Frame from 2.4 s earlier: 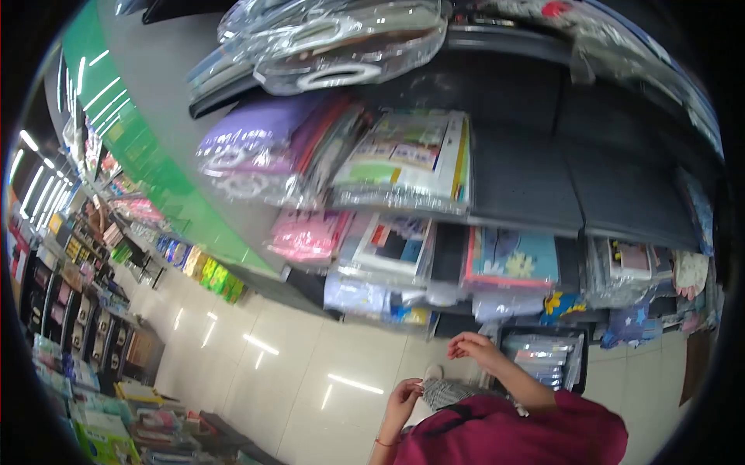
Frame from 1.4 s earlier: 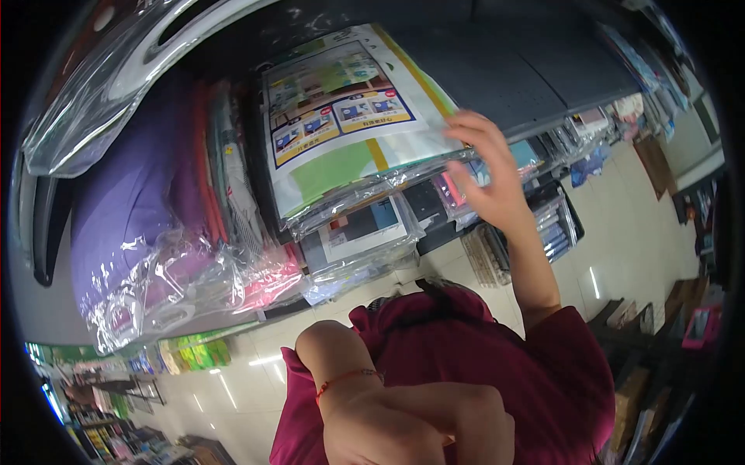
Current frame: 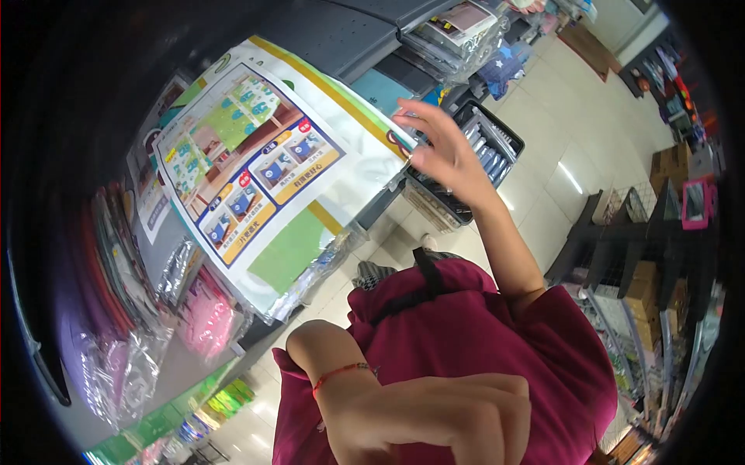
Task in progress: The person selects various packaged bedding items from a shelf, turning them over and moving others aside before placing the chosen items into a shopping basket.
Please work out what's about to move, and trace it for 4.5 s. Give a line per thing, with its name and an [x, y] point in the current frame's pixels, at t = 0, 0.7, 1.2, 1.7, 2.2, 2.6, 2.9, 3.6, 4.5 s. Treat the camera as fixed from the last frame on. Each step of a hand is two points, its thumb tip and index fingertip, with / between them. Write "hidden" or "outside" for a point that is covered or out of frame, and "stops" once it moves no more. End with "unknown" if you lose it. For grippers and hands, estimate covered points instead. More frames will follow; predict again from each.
green and white bedding package: [274, 174] [352, 148] [542, 147] [478, 143] [472, 161] [473, 160] [476, 159] [484, 147] [484, 147]
left hand: outside [513, 391]/[492, 360] [454, 193]/[469, 224] [430, 150]/[416, 150] [370, 308]/[371, 314] [401, 329]/[403, 332] [398, 314]/[399, 318] [395, 313]/[400, 314] [349, 291]/[347, 290]
right hand: [407, 160]/[404, 104] [449, 147]/[435, 122] [542, 178]/[539, 170] [501, 192]/[501, 189] [482, 198]/[479, 202] [482, 201]/[492, 200] [489, 196]/[500, 203] [479, 160]/[480, 149] [290, 191]/[270, 166]

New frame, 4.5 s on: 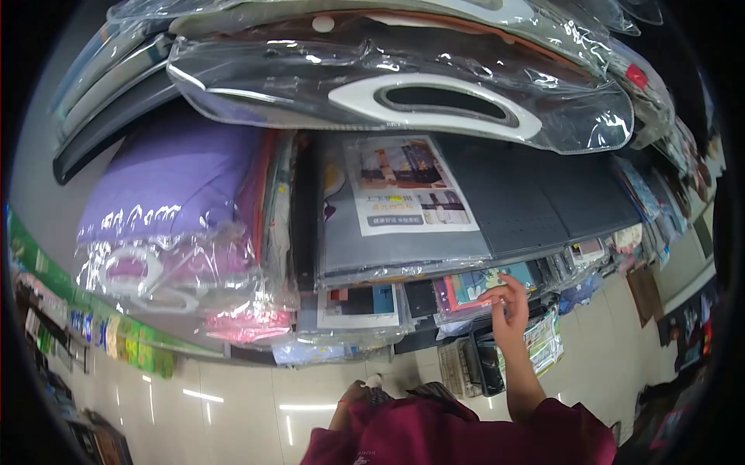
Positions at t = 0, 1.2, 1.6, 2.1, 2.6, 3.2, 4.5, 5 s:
gray bedding package with yellow print: [398, 203] [414, 281] [457, 299] [525, 368] [528, 344] [532, 352] stops
left hand: [367, 389]/[366, 387] [342, 315]/[347, 311] [416, 350]/[397, 347] [513, 359]/[516, 345] [519, 354]/[530, 346] [489, 375]/[495, 365] [390, 372]/[398, 360] [388, 370]/[395, 358]
right hand: [495, 299]/[500, 277] [508, 323]/[486, 311] [507, 342]/[497, 331] [537, 396]/[544, 390] [526, 373]/[540, 363] [653, 318]/[624, 301] outside/[405, 460] [407, 402]/[414, 405]

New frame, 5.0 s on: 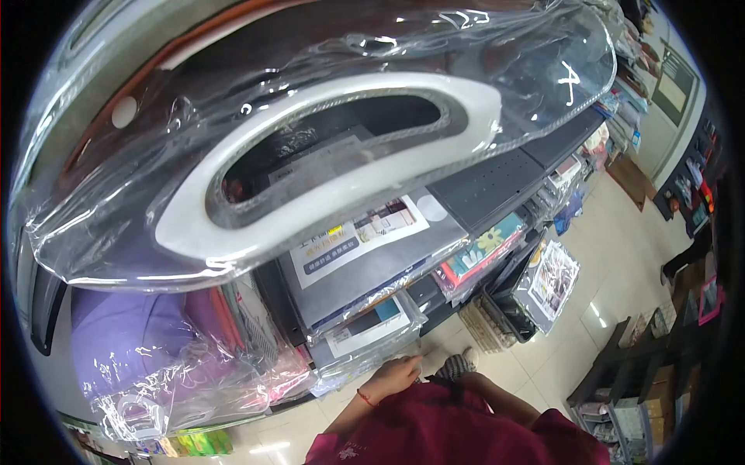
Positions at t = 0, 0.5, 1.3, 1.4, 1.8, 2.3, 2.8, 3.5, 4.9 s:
gray bedding package with white dot: [367, 246] [367, 246] [361, 236] [379, 228] [535, 272] [553, 291] [534, 285] [545, 270] [545, 270]
gray bedding package with paw print: hidden hidden hidden hidden [347, 218] [347, 218] [347, 218] [347, 218] [372, 269]
left hand: [419, 371]/[421, 356] [434, 366]/[438, 353] [323, 297]/[302, 274] [336, 312]/[314, 290] [529, 333]/[528, 330] [551, 290]/[557, 291] [525, 297]/[526, 291] [605, 271]/[604, 263] outside
right hand: [451, 383]/[460, 381] [452, 375]/[455, 370] [429, 192]/[426, 181] [460, 200]/[456, 188] [585, 316]/[583, 303] [579, 314]/[587, 308] [562, 304]/[574, 296] [498, 360]/[495, 362] [480, 322]/[454, 313]

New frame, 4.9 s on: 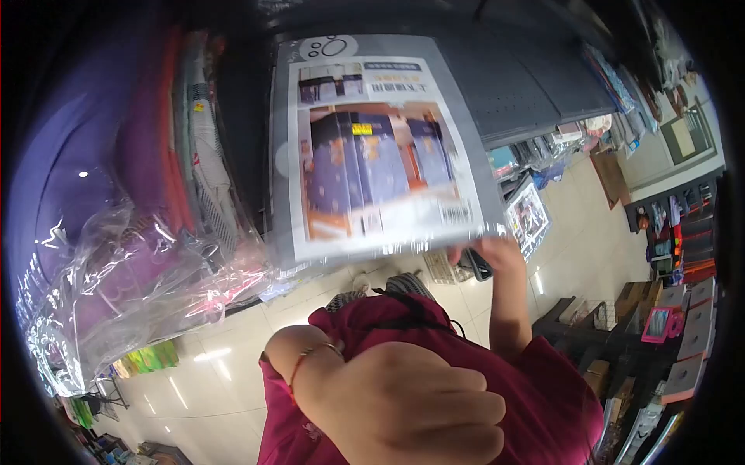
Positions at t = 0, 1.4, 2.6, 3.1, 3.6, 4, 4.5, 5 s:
gray bedding package with paw print: [375, 149] [545, 244] [528, 219] [528, 219] [528, 219] [528, 219] [530, 220] [553, 226]
left hand: [470, 457]/[452, 447] [527, 243]/[520, 229] [540, 260]/[525, 258] [538, 304]/[533, 306] [460, 272]/[449, 283] [458, 281]/[450, 276] [500, 218]/[490, 208] [565, 225]/[564, 219]
right hand: [489, 241]/[457, 225] [551, 283]/[557, 278] [515, 202]/[512, 200] [525, 202]/[523, 198] [482, 342]/[479, 343] [503, 320]/[502, 319] [524, 248]/[524, 255] [525, 251]/[524, 252]

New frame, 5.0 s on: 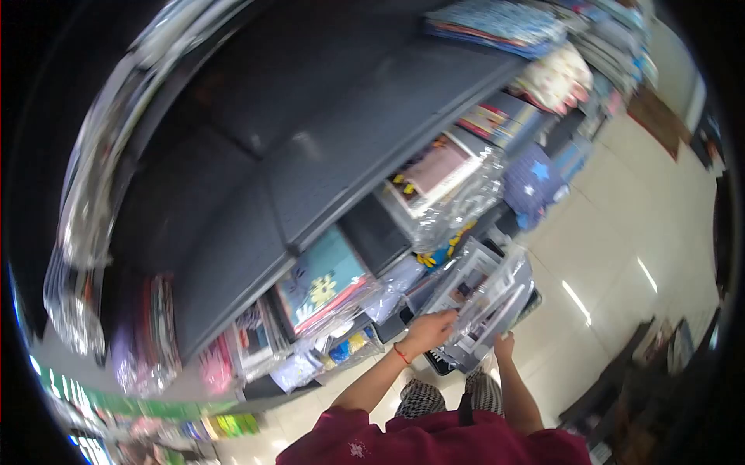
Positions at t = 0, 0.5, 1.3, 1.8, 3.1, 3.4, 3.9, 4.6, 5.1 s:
gray bedding package with white dot: [463, 279] [463, 279] [463, 279] [463, 279] [492, 302] [508, 311] [227, 298] [184, 304] [198, 308]
gray bedding package with paw print: [491, 308] [389, 297] [207, 300] [202, 294] [202, 294] [202, 294] [202, 294] hidden hidden
left hand: [451, 328]/[451, 319] [321, 367]/[309, 370] [194, 366]/[188, 361] [206, 370]/[208, 363] [459, 334]/[458, 326] [457, 360]/[459, 351] [210, 366]/[205, 366] [187, 351]/[180, 340] [178, 369]/[181, 369]
right hand: [496, 332]/[503, 330] [447, 370]/[451, 337] [220, 327]/[224, 299] [274, 358]/[278, 335] [491, 344]/[495, 346] [509, 352]/[512, 343] [275, 316]/[278, 288] [218, 339]/[205, 325] [254, 358]/[241, 344]

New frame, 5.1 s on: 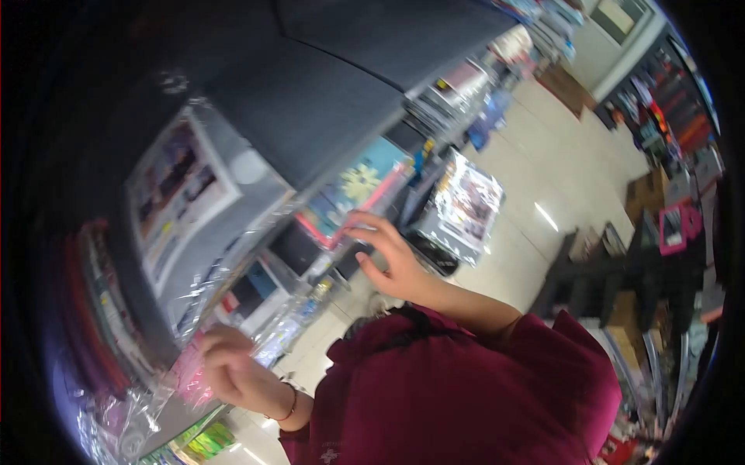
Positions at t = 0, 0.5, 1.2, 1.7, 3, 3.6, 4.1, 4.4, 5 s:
green and white bedding package: hidden hidden hidden hidden [312, 97] [247, 148] [247, 148] [247, 148] hidden
gray bedding package with yellow print: [463, 206] [463, 206] [463, 206] [461, 209] [207, 200] [182, 196] stops
left hand: [237, 351]/[238, 351] [633, 269]/[633, 257] [601, 190]/[602, 183] [425, 218]/[414, 225] [164, 342]/[172, 336] [167, 346]/[170, 345] [447, 321]/[441, 310] [413, 285]/[412, 278] [424, 201]/[409, 185]
right hand: [362, 259]/[350, 235] [491, 259]/[487, 242] [508, 229]/[506, 224] [475, 247]/[474, 250] [327, 159]/[317, 130] [290, 125]/[285, 104] [414, 286]/[394, 291] [427, 283]/[418, 280] [500, 232]/[495, 230]

